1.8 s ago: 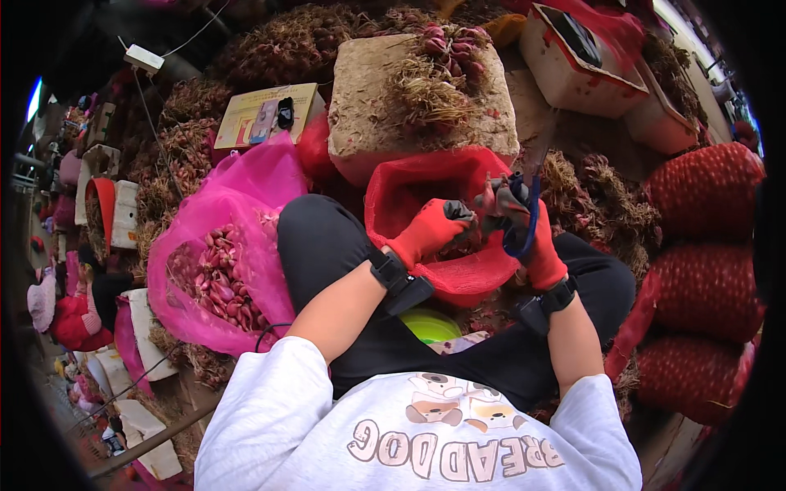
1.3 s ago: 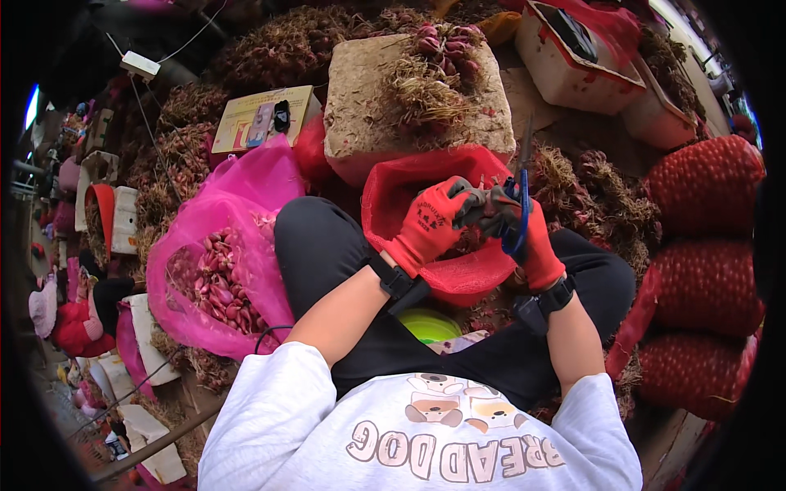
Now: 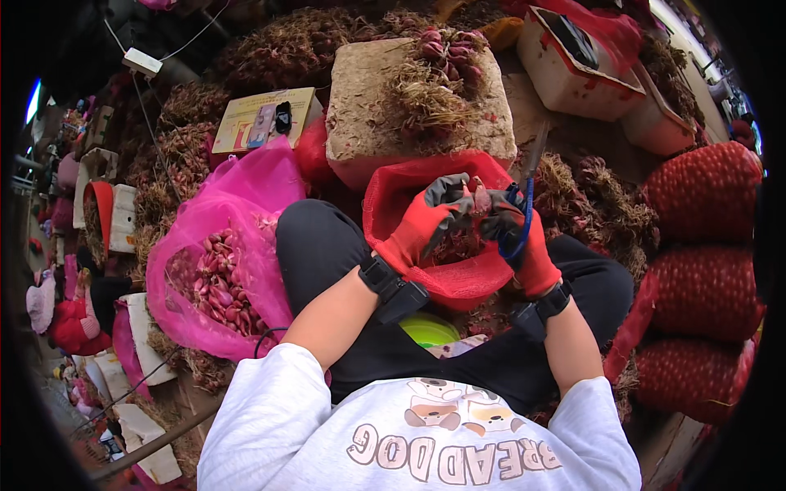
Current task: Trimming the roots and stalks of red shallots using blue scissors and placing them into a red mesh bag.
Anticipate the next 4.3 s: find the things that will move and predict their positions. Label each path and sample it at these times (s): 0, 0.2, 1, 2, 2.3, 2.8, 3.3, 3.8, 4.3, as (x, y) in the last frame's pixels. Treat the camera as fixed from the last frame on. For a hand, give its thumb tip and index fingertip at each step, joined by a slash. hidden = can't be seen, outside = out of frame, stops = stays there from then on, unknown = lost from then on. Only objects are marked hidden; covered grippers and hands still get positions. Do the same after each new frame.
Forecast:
blue-handled scissors: (529, 190) (513, 188) (500, 204) (515, 192) (503, 195) (504, 196) (518, 193) (505, 198) (515, 191)
large red shallot: (480, 199) (473, 196) (476, 216) (477, 212) (478, 218) (486, 221) (485, 219) (482, 209) (458, 194)
left hand: (465, 205)/(467, 179) (462, 201)/(462, 172) (464, 211)/(463, 202) (464, 205)/(463, 206) (465, 212)/(466, 208) (469, 215)/(478, 203) (479, 217)/(487, 208) (474, 215)/(480, 194) (454, 189)/(468, 186)
right hand: (500, 208)/(489, 199) (492, 212)/(485, 197) (478, 226)/(479, 208) (492, 209)/(480, 202) (488, 209)/(478, 205) (497, 212)/(482, 215) (491, 209)/(488, 208) (488, 213)/(487, 204) (496, 212)/(490, 198)

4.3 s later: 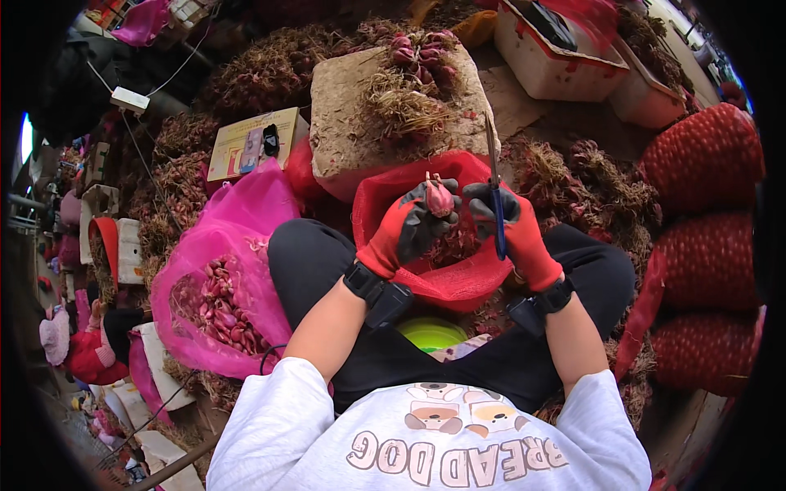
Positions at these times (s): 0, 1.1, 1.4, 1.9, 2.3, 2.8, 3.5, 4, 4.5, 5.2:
blue-handled scissors: (495, 187) (479, 201) (496, 195) (493, 206) (491, 188) (483, 188) (471, 204) (508, 187) (488, 186) (496, 196)
large red shallot: (438, 198) (453, 209) (456, 208) (467, 210) (457, 211) (454, 213) (451, 215) (481, 206) (442, 207) (453, 232)
left hand: (433, 193)/(448, 188) (458, 216)/(456, 198) (462, 218)/(458, 197) (460, 207)/(461, 185) (464, 221)/(460, 192) (457, 225)/(457, 206) (444, 219)/(448, 215) (452, 218)/(451, 190) (442, 220)/(438, 194) (433, 229)/(433, 227)
right hand: (477, 211)/(471, 197) (467, 206)/(468, 193) (467, 208)/(468, 190) (471, 208)/(471, 187) (469, 206)/(468, 190) (464, 217)/(464, 202) (457, 227)/(461, 209) (490, 199)/(491, 208) (469, 199)/(457, 206) (471, 232)/(463, 212)

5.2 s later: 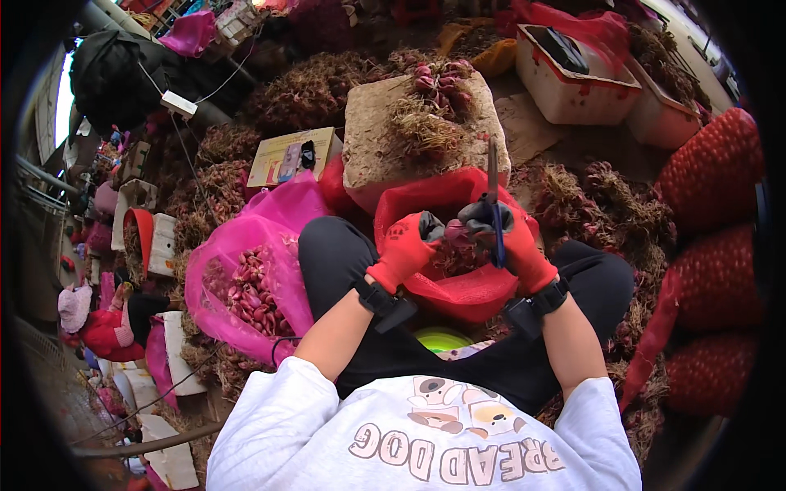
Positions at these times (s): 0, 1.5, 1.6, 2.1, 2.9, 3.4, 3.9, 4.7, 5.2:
blue-handled scissors: (494, 200) (479, 242) (477, 239) (482, 225) (485, 209) (486, 210) (445, 258) (474, 223) (487, 238)
large red shallot: (456, 231) (418, 207) (418, 207) (427, 219) (450, 232) (443, 226) (443, 230) (443, 237) (422, 234)
left hand: (442, 232)/(442, 230) (416, 226)/(415, 193) (416, 225)/(416, 196) (425, 231)/(428, 208) (443, 245)/(454, 218) (439, 228)/(446, 215) (449, 258)/(458, 245) (431, 231)/(449, 231) (424, 219)/(436, 222)
right hand: (471, 230)/(466, 214) (486, 256)/(487, 244) (484, 254)/(488, 245) (486, 240)/(492, 228) (472, 235)/(469, 238) (469, 236)/(468, 230) (464, 259)/(461, 237) (477, 238)/(484, 230) (501, 245)/(510, 233)

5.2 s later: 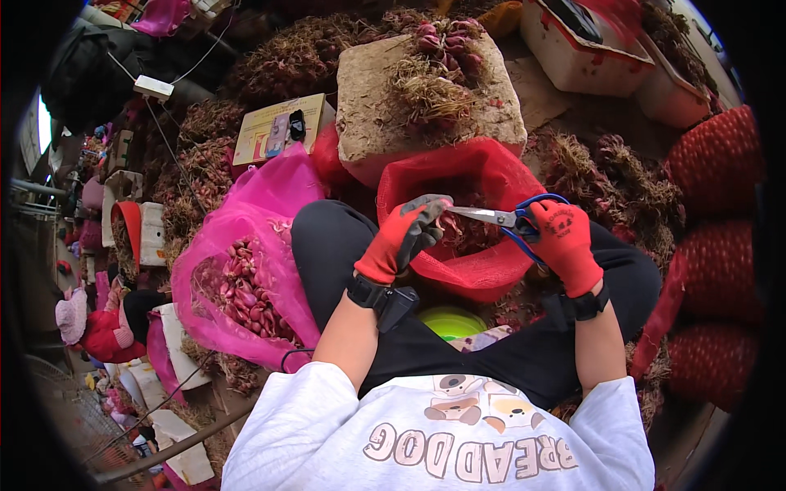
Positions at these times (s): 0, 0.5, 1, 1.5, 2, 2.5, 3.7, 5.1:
blue-handled scissors: (506, 220) (507, 204) (495, 214) (501, 217) (505, 192) (468, 206) (515, 179) (490, 193)
large red shallot: (435, 217) (463, 211) (441, 189) (435, 186) (470, 217) (471, 238) (471, 224) hidden
left hand: (437, 202)/(449, 203) (457, 218)/(464, 199) (438, 203)/(440, 178) (429, 199)/(436, 180) (462, 226)/(467, 193) (466, 247)/(476, 206) (460, 224)/(477, 220) (475, 237)/(475, 224)
right hand: (521, 228)/(531, 215) (502, 225)/(502, 215) (498, 230)/(500, 218) (512, 231)/(519, 220) (492, 217)/(492, 208) (481, 226)/(487, 205) (495, 215)/(490, 199) (487, 221)/(488, 202)

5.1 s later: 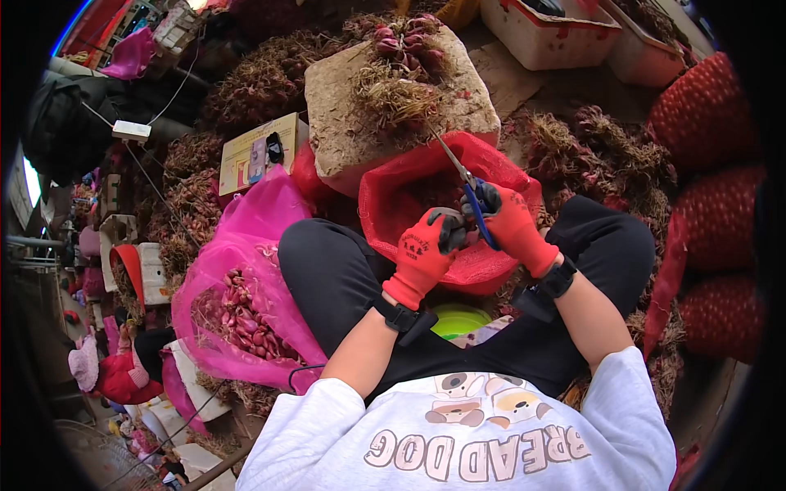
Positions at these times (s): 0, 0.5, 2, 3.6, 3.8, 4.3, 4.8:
blue-handled scissors: (468, 187) (476, 179) (488, 164) (474, 208) (485, 182) (502, 117) (489, 110)
large red shallot: hidden (461, 222) (462, 200) hidden hidden hidden hidden
left hand: (459, 234)/(457, 220) (450, 222)/(451, 221) (450, 224)/(455, 225) (266, 296)/(241, 279) (312, 231)/(295, 207) (428, 110)/(390, 84) (367, 97)/(373, 101)
right hand: (468, 215)/(467, 196) (468, 203)/(460, 189) (467, 190)/(461, 179) (497, 211)/(500, 203) (505, 194)/(515, 179) (506, 138)/(525, 126) (497, 132)/(513, 116)

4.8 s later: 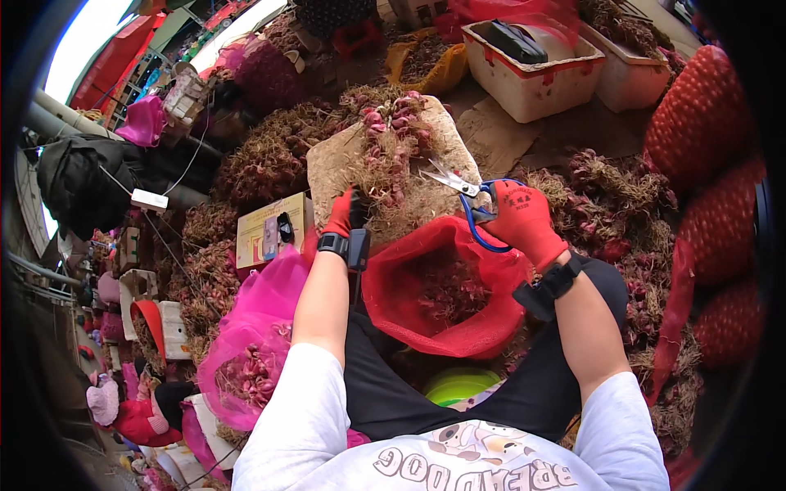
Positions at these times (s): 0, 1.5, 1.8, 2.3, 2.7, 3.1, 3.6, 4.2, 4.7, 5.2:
blue-handled scissors: (470, 193) (401, 226) (394, 226) (412, 203) (443, 231) (436, 252) (442, 249) (437, 257) (430, 263) (438, 268)
shallot bunch with tangled dry stalks: (381, 174) (383, 195) (380, 203) (377, 212) stops
small red shallot: hidden (351, 207) (355, 212) (359, 215) (421, 283) (430, 293) (428, 284) (424, 280) (429, 288) (398, 268)
left hand: (361, 181)/(367, 184) (348, 206)/(351, 201) (349, 207)/(353, 205) (359, 223)/(360, 205) (423, 300)/(419, 264) (430, 305)/(426, 272) (427, 297)/(427, 275) (424, 287)/(432, 270) (433, 298)/(430, 278) (393, 274)/(396, 259)
right hand: (479, 214)/(496, 194) (416, 234)/(414, 250) (402, 228)/(398, 245) (412, 221)/(413, 232) (439, 277)/(437, 259) (437, 285)/(440, 269) (435, 280)/(436, 270) (432, 288)/(434, 266) (432, 283)/(436, 272) (441, 294)/(454, 266)

